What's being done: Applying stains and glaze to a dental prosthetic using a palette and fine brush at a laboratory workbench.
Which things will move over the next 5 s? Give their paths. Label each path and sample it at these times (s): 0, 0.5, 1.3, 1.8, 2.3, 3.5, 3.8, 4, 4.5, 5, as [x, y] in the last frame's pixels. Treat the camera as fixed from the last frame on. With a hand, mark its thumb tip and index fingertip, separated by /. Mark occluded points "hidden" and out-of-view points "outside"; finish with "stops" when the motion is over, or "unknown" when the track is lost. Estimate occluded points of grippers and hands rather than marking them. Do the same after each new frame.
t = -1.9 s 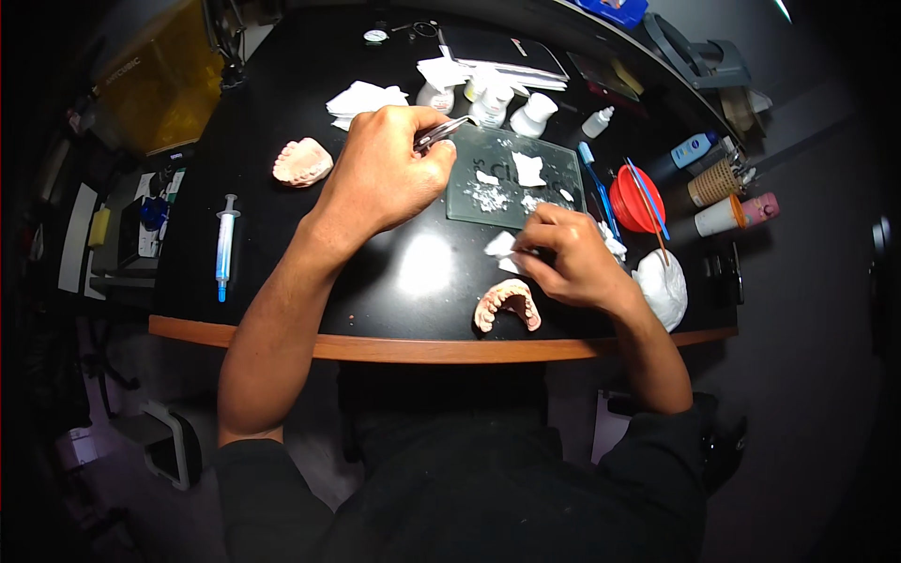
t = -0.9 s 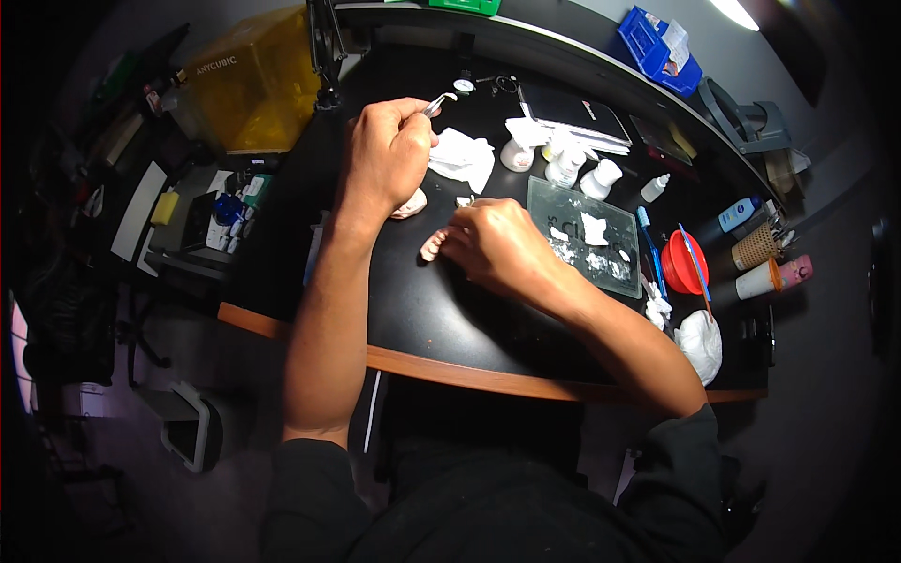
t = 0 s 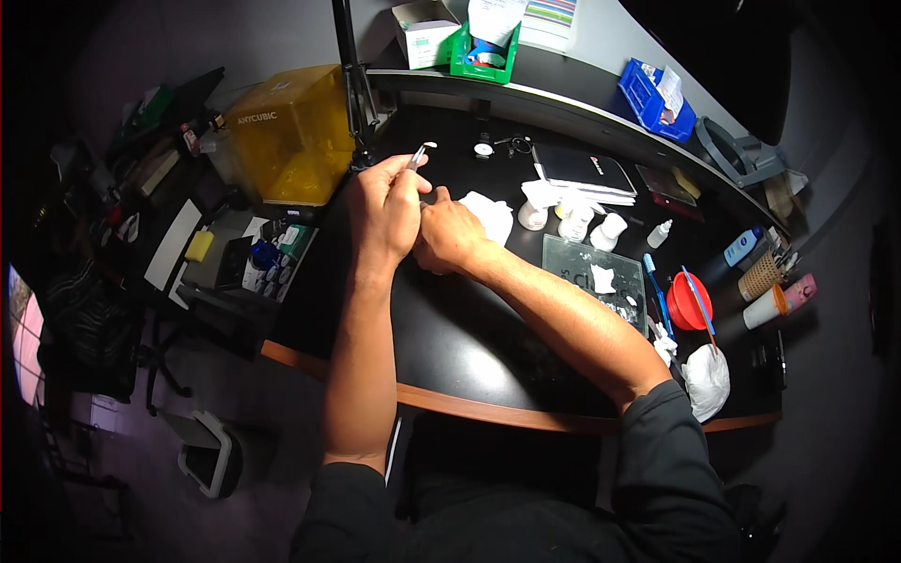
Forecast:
metal tweezers gripping a dental crown: [418, 156] [444, 165] [426, 157] [458, 189] [462, 189] [501, 225] [498, 236] [502, 246] [497, 242] [447, 196]
horseshoe-shaped dental arch model: [443, 286] [434, 281] [479, 224] [499, 41] hidden hidden hidden hidden hidden hidden
solid pink dental cast: hidden hidden [450, 192] [493, 22] [493, 42] stops
left hand: [406, 171]/[423, 157] [435, 174]/[447, 164] [421, 165]/[435, 161] [458, 195]/[465, 189] [460, 193]/[468, 189] [494, 218]/[530, 225] [502, 233]/[531, 252] [502, 237]/[527, 268] [500, 242]/[519, 265] [444, 199]/[449, 208]
right hand: [423, 246]/[421, 228] [412, 262]/[410, 242] [461, 204]/[464, 189] [492, 38]/[497, 25] [498, 41]/[499, 31] [595, 153]/[603, 135] [673, 289]/[682, 276] [693, 317]/[697, 310] [667, 291]/[673, 283] [639, 302]/[640, 296]

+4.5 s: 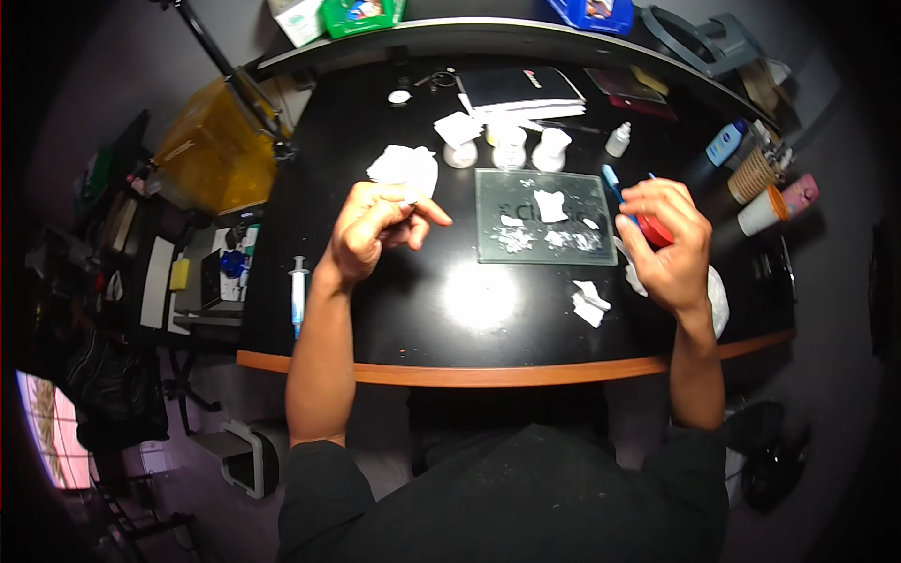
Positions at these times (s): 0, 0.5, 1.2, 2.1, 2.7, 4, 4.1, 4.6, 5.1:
metal tweezers gripping a dental crown: [404, 205] [355, 167] [366, 178] [339, 163] [329, 160] [464, 163] [463, 164] [470, 150] [465, 137]
large white paper towel: [404, 169] [404, 169] [404, 169] [404, 169] [501, 119] [570, 222] [571, 225] [575, 219] [568, 196]
left hand: [403, 206]/[439, 221] [350, 172]/[363, 177] [373, 185]/[374, 176] [354, 176]/[347, 172] [351, 167]/[345, 166] [499, 200]/[481, 184] [499, 199]/[482, 183] [494, 188]/[481, 172] [488, 169]/[473, 159]
right hand: [628, 218]/[633, 208] [599, 232]/[598, 226] [674, 292]/[675, 283] [458, 209]/[452, 199] [531, 133]/[524, 117] [617, 246]/[628, 236] [622, 244]/[636, 224] [640, 231]/[640, 214] [640, 264]/[635, 249]

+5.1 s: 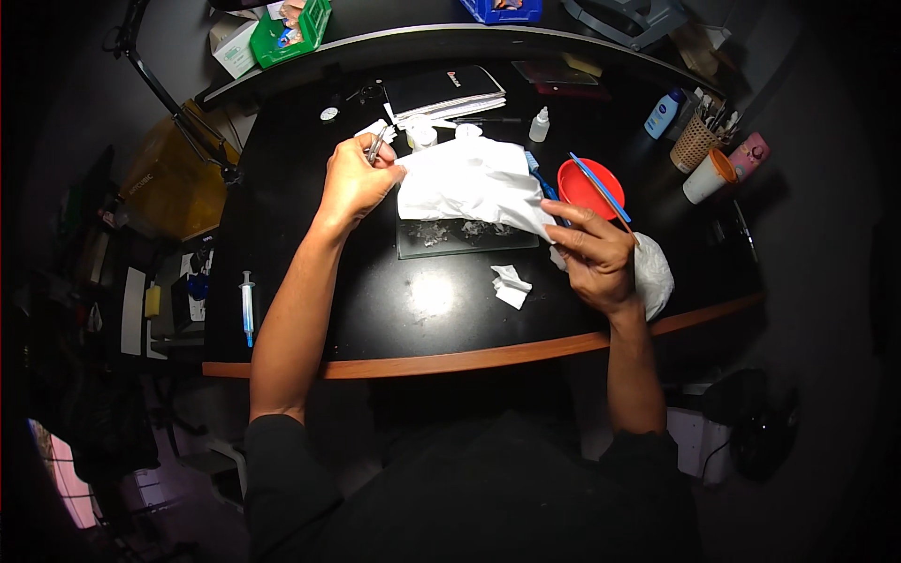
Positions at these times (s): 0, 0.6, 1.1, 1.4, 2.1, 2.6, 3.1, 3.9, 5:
metal tweezers gripping a dental crown: [377, 145] [395, 143] [389, 150] [384, 154] [380, 153] [418, 208] [420, 217] [420, 198] [397, 206]
large white paper towel: [469, 184] [453, 223] [446, 225] [451, 226] [465, 220] [456, 224] [462, 220] [466, 201] [468, 202]
small white jar with flip lid: [414, 130] [414, 130] [414, 130] [414, 130] [414, 130] [414, 130] [414, 130] [414, 130] [487, 76]
left hand: [402, 171]/[387, 165] [403, 167]/[397, 164] [407, 175]/[392, 172] [405, 178]/[389, 174] [396, 171]/[384, 169] [429, 243]/[404, 224] [420, 259]/[410, 216] [421, 243]/[403, 214] [423, 243]/[388, 217]
right hand: [555, 240]/[544, 225] [540, 257]/[532, 246] [468, 261]/[477, 238] [497, 226]/[501, 223] [516, 175]/[519, 166] [481, 253]/[483, 196] [478, 256]/[490, 195] [464, 172]/[473, 138] [483, 72]/[503, 54]

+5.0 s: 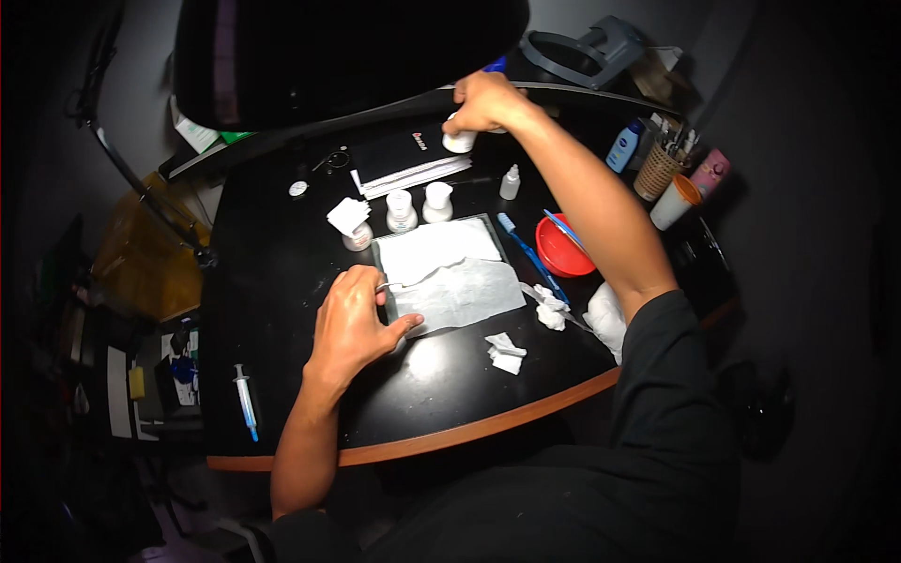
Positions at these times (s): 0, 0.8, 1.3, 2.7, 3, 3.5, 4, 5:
metal tweezers gripping a dental crown: [386, 286] [392, 284] [430, 269] [521, 324] [561, 312] [576, 305] [515, 345] [573, 312]
small white jar with flip lid: [459, 137] [620, 188] stops
flat black palette case: hidden hidden [152, 400] [165, 377] [167, 369] [163, 370] [136, 355] [441, 388]
left hand: [416, 319]/[378, 298] [408, 311]/[384, 295] [434, 283]/[452, 287] [185, 383]/[160, 389] [184, 383]/[159, 379] [180, 377]/[157, 379] [154, 372]/[130, 354] [413, 432]/[427, 343]
right hand: [454, 132]/[471, 109] [614, 172]/[627, 147] [483, 354]/[474, 329] [523, 342]/[509, 351] [541, 355]/[535, 361] [548, 352]/[556, 337] [530, 348]/[523, 359] [569, 337]/[554, 348]

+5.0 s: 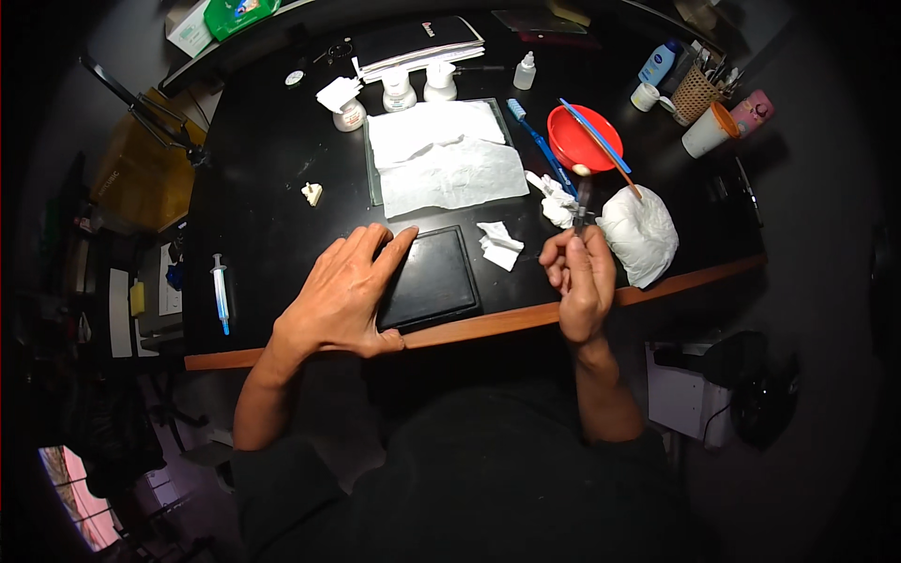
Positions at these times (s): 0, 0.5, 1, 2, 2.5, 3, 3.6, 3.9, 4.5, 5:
metal tweezers gripping a dental crown: [581, 208] [544, 211] [618, 195] [637, 189] [591, 176] [645, 211] [647, 241] [651, 245] [660, 253] [664, 254]
small folded tissue scrap: [498, 245] [511, 242] [542, 241] stops
flat black palette case: [420, 279] [432, 275] [456, 272] [449, 271] [441, 274] stops
metal scalpel: hidden [585, 219] [585, 219] [556, 203] [501, 229] [278, 176] [277, 197] stops
crumpled white tissue wad: [556, 201] [556, 201] [556, 201] [556, 201] [556, 201] [556, 201] [556, 201] [558, 211] [539, 155] [313, 88]
left hand: [387, 331]/[409, 227] [402, 325]/[424, 224] [424, 325]/[448, 220] [422, 321]/[451, 234] [453, 225]/[458, 211] [264, 197]/[262, 199] [448, 202]/[450, 175] [537, 239]/[562, 208] [522, 156]/[537, 149] [310, 85]/[313, 84]
right hand: [575, 237]/[556, 248] [521, 244]/[543, 237] [600, 227]/[614, 223] [584, 227]/[621, 229] [535, 237]/[588, 224] [588, 232]/[616, 246] [592, 247]/[611, 263] [595, 250]/[621, 266] [603, 254]/[627, 269] [606, 256]/[625, 273]

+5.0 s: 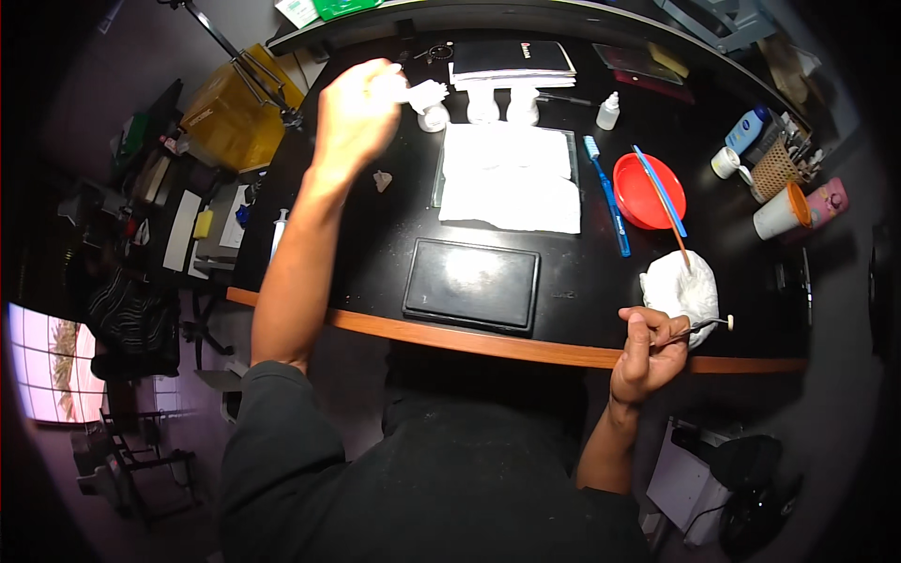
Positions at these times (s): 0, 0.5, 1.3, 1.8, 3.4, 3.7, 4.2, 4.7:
crumpled white tissue wad: [396, 87] [393, 115] [391, 146] [401, 139] [444, 191] [435, 214] [335, 284] [397, 274]
left hand: [393, 84]/[397, 83] [326, 136]/[333, 142] [350, 122]/[365, 107] [397, 139]/[398, 128] [417, 190]/[429, 184] [407, 213]/[425, 212] [317, 276]/[332, 270] [368, 284]/[388, 279]

